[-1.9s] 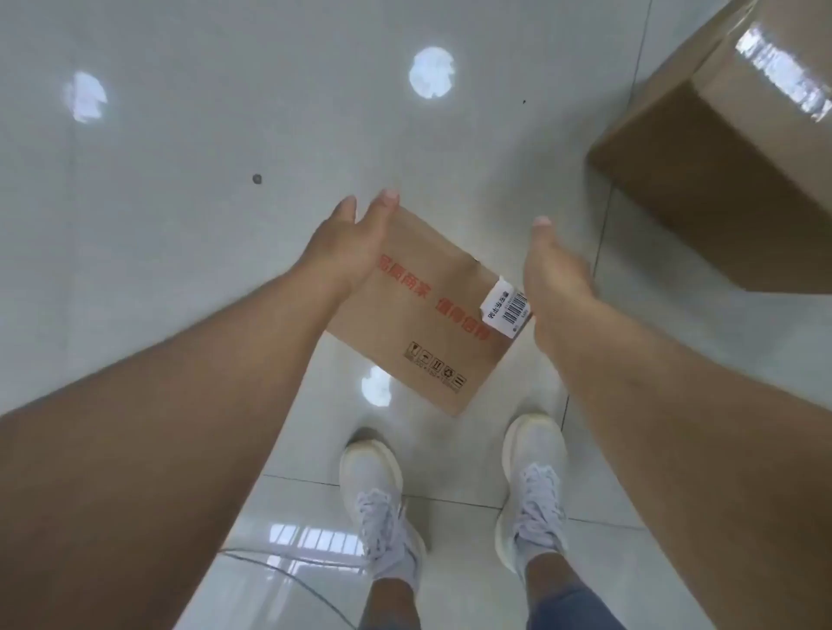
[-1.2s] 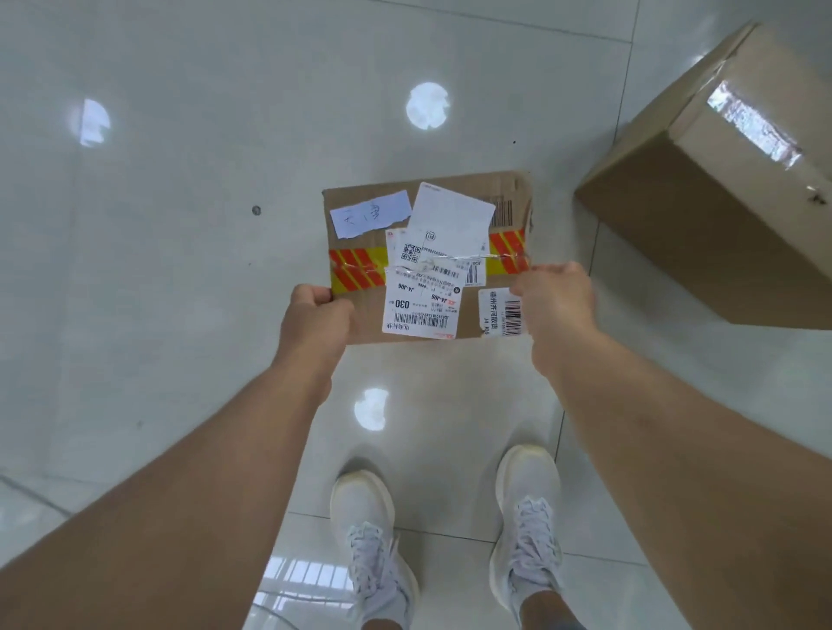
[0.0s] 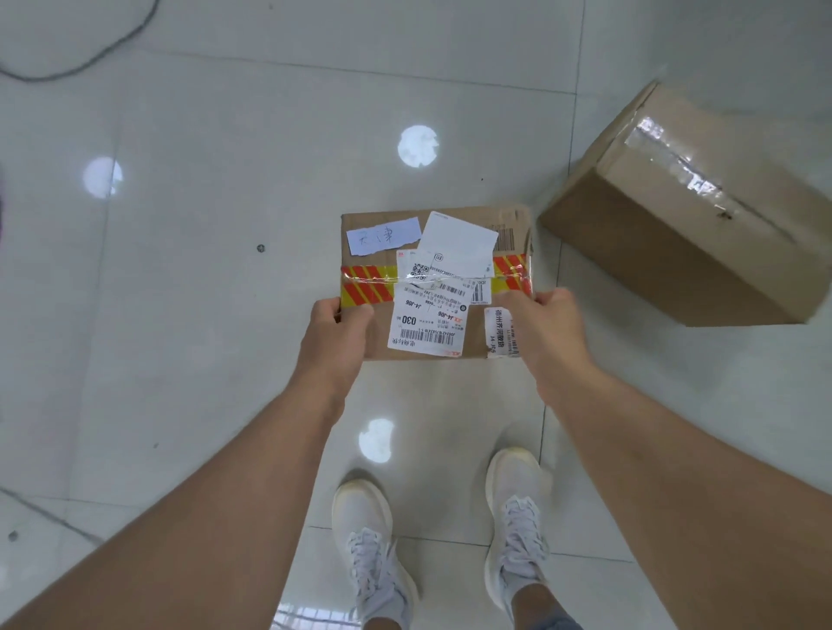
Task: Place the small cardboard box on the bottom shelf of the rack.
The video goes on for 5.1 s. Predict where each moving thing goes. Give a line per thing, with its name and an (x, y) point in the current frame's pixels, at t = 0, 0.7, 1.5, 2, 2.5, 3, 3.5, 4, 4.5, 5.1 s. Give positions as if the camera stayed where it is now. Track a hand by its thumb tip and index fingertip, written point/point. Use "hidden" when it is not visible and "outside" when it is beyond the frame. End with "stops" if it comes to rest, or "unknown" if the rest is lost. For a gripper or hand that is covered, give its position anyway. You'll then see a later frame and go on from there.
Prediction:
small cardboard box with red and yellow tape: (437, 282) (532, 247) outside outside outside outside outside outside outside outside
left hand: (367, 305)/(362, 299) (509, 441)/(647, 425) unknown
right hand: (499, 295)/(507, 297) outside unknown

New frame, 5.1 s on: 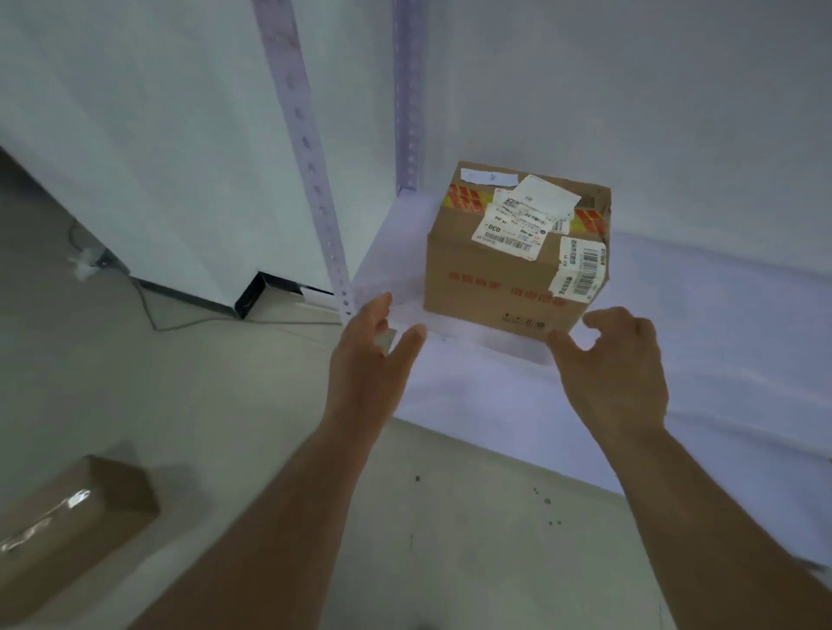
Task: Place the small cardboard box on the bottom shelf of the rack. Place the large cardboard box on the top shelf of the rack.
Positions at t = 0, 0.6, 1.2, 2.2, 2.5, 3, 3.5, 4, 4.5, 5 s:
large cardboard box with clear tape: (71, 530) (71, 530) (71, 530) (71, 530) (71, 530) (81, 538) (90, 544) (88, 537) (69, 515) outside
left hand: (419, 326)/(391, 290) outside outside outside outside outside outside outside outside outside
right hand: (551, 323)/(583, 315) outside outside outside outside/(26, 481) (29, 494)/(92, 458) (100, 489)/(124, 478) (89, 504)/(105, 487) (57, 508)/(88, 483) outside

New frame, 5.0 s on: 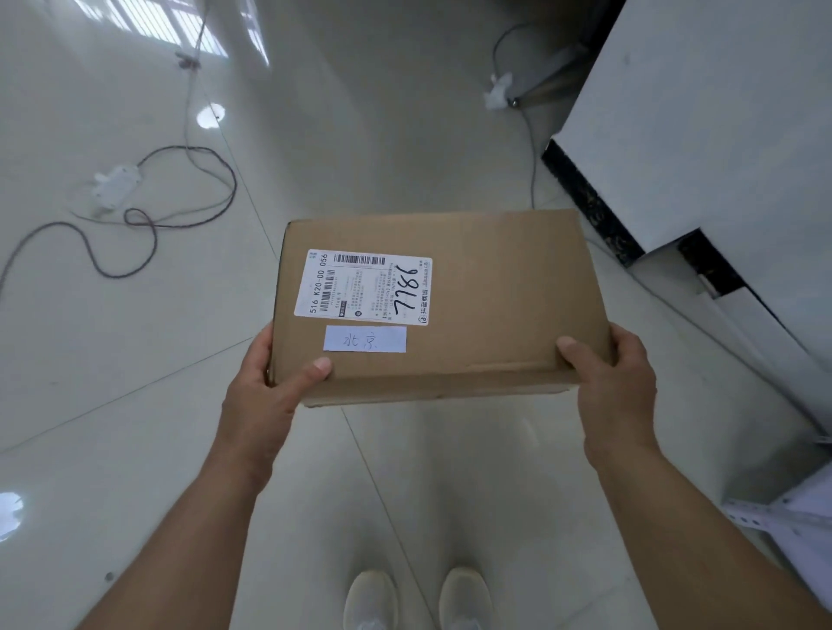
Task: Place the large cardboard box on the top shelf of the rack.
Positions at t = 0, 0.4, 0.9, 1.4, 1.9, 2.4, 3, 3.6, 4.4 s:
large cardboard box with clear tape: (438, 305) (482, 267) hidden hidden hidden hidden hidden hidden hidden
left hand: (327, 362)/(297, 312) (276, 339)/(233, 249) unknown
right hand: (566, 333)/(594, 312) (739, 319)/(768, 284) unknown

